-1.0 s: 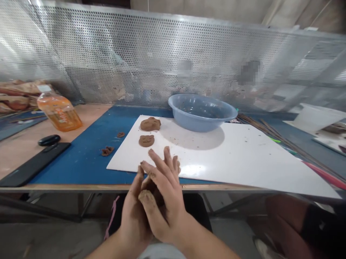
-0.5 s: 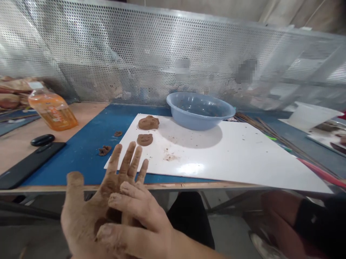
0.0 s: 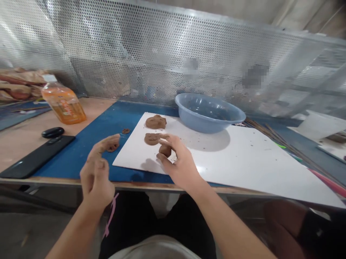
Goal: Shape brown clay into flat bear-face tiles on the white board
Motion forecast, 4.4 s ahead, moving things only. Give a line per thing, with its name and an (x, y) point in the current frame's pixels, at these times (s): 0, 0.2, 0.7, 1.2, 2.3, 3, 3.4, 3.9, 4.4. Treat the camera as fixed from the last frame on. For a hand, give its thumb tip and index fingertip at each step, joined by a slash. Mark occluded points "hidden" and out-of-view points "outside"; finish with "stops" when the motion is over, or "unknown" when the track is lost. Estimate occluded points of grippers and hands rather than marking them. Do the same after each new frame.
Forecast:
small brown clay ball: (165, 150) (151, 153) (148, 153) stops
right hand: (161, 155)/(155, 141) (149, 157)/(144, 147) (150, 160)/(147, 144) (154, 161)/(154, 142) (140, 178)/(145, 147) (144, 173)/(149, 143) (142, 174)/(148, 143) (139, 181)/(143, 151) (139, 177)/(148, 145)

